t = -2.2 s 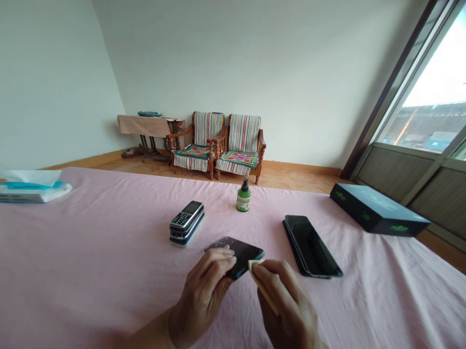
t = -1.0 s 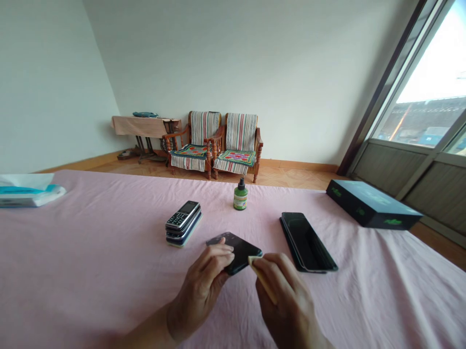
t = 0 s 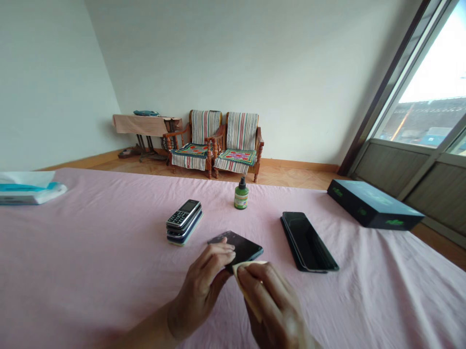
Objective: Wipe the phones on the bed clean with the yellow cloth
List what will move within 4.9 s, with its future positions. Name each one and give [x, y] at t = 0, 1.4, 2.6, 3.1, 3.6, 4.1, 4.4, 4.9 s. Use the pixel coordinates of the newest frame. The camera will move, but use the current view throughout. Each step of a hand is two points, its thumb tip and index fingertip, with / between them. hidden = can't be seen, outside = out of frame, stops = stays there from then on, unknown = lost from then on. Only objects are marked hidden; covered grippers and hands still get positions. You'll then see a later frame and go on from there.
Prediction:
dark teal smartphone: [234, 249] [233, 250] [245, 264] [236, 256] [249, 272] [251, 274] [250, 276] [248, 277]
yellow cloth: [245, 285] [263, 265] [281, 254] [283, 248] [262, 261] [251, 246] [248, 241] [245, 249]
left hand: [228, 270]/[239, 260] [218, 266]/[227, 255] [222, 250]/[222, 246] [233, 270]/[225, 248] [237, 283]/[237, 276] [242, 301]/[245, 291] [239, 299]/[243, 291] [236, 298]/[243, 295]
right hand: [251, 284]/[236, 273] [270, 252]/[263, 252] [282, 244]/[278, 243] [281, 242]/[277, 241] [263, 262]/[255, 266] [255, 246]/[249, 256] [252, 241]/[244, 247] [249, 253]/[242, 262]

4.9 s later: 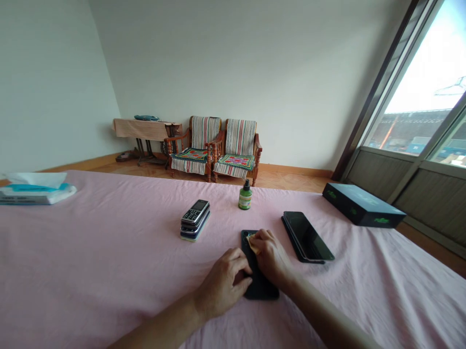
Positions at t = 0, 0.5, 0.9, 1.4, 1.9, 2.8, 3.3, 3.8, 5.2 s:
yellow cloth: [252, 243] [249, 240] [248, 238] [243, 240] [245, 237] [243, 238] [243, 242] [244, 235] [245, 247]
left hand: [248, 283]/[254, 280] [248, 283]/[254, 279] [250, 283]/[255, 280] [250, 281]/[256, 282] [248, 281]/[255, 284] [249, 281]/[256, 284] [249, 281]/[255, 285] [249, 280]/[256, 285] [248, 281]/[249, 262]
right hand: [256, 246]/[250, 254] [255, 241]/[246, 245] [252, 237]/[245, 244] [243, 238]/[240, 246] [249, 238]/[246, 246] [244, 239]/[243, 246] [244, 240]/[244, 248] [247, 234]/[245, 243] [247, 249]/[245, 257]

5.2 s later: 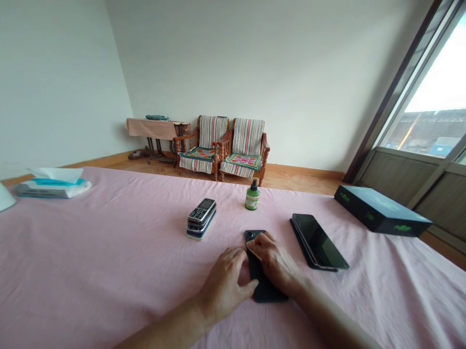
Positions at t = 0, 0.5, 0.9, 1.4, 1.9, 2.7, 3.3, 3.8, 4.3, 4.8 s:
yellow cloth: [252, 248] [250, 248] [257, 246] [255, 248] [259, 241] [256, 245] [256, 248] [272, 306] [267, 245] [264, 249]
left hand: [254, 284]/[255, 264] [254, 283]/[256, 263] [253, 283]/[256, 269] [252, 281]/[256, 263] [253, 284]/[256, 264] [253, 281]/[256, 264] [261, 311]/[255, 261] [259, 310]/[256, 252] [266, 313]/[258, 252] [263, 309]/[255, 251]
right hand: [253, 250]/[251, 259] [252, 248]/[249, 256] [262, 248]/[257, 256] [258, 248]/[253, 257] [264, 242]/[256, 242] [258, 245]/[247, 246] [256, 247]/[245, 251] [263, 302]/[250, 305] [267, 244]/[255, 242] [263, 246]/[252, 245]

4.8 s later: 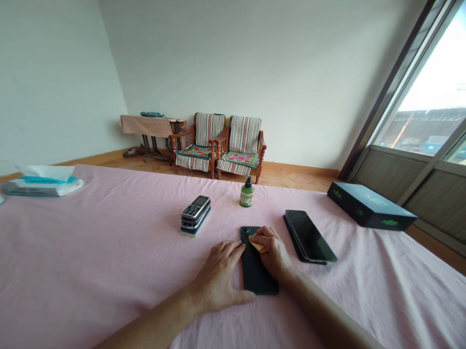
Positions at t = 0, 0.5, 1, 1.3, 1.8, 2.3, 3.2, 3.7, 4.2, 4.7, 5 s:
dark teal smartphone: [256, 261] [256, 261] [256, 262] [255, 263] [255, 263] [256, 261] [257, 260] [257, 260] [256, 259] [255, 254] [241, 248]
yellow cloth: [257, 245] [255, 239] [247, 234] [249, 232] [248, 241] [256, 236] [260, 238] [272, 314] [273, 265] [273, 261] [275, 260]
left hand: [254, 302]/[248, 247] [255, 303]/[249, 248] [254, 305]/[250, 249] [254, 305]/[250, 248] [254, 304]/[252, 248] [253, 303]/[249, 248] [254, 300]/[248, 247] [255, 301]/[248, 247] [253, 302]/[248, 247] [257, 278]/[256, 249] [240, 250]/[237, 264]
right hand: [256, 242]/[245, 241] [255, 237]/[245, 238] [249, 231]/[239, 233] [252, 232]/[244, 238] [250, 238]/[243, 244] [260, 236]/[248, 239] [265, 241]/[251, 234] [261, 298]/[255, 305] [266, 253]/[261, 251] [270, 244]/[266, 244] [271, 241]/[268, 244]

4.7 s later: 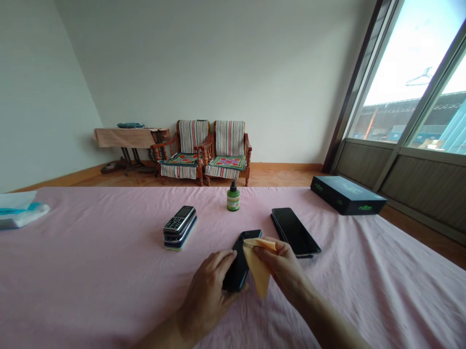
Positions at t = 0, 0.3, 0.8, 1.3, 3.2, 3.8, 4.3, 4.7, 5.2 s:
dark teal smartphone: [242, 260] [228, 255] [231, 259] [231, 260] [298, 228] [295, 230] stops
yellow cloth: [258, 265] [262, 263] [258, 265] [257, 265] [322, 233] [318, 231] [315, 229] [328, 231] [316, 284]
left hand: [245, 284]/[243, 254] [226, 258]/[225, 273] [226, 256]/[219, 272] [229, 259]/[221, 272] [298, 233]/[293, 230] [299, 245]/[285, 230] [302, 249]/[287, 233] [301, 254]/[282, 230] [242, 260]/[242, 245]
right hand: [254, 248]/[251, 247] [257, 243]/[255, 247] [253, 248]/[251, 254] [250, 250]/[249, 256] [318, 227]/[312, 226] [314, 224]/[308, 224] [311, 223]/[305, 223] [328, 221]/[324, 220] [305, 258]/[300, 260]

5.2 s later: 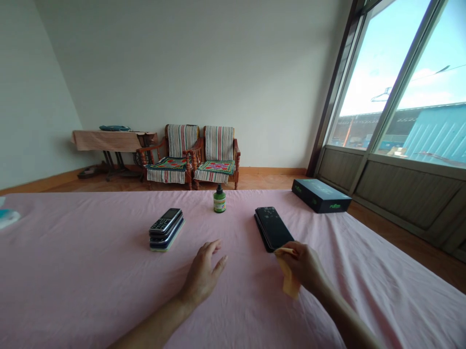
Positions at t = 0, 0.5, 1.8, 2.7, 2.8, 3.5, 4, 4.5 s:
yellow cloth: [289, 273] [300, 270] [303, 255] [235, 265] stops
black and silver keypad phone: [166, 221] [166, 221] [166, 221] [166, 221] [166, 221] [164, 222] [208, 239] [218, 257]
left hand: [225, 257]/[226, 244] [229, 264]/[234, 253] [256, 272]/[258, 241] [164, 224]/[152, 211] [164, 227]/[152, 213] [162, 225]/[155, 214] [204, 247]/[205, 228] [225, 280]/[222, 248]
right hand: [280, 251]/[277, 254] [294, 255]/[292, 261] [302, 243]/[295, 238] [234, 248]/[229, 249] stops

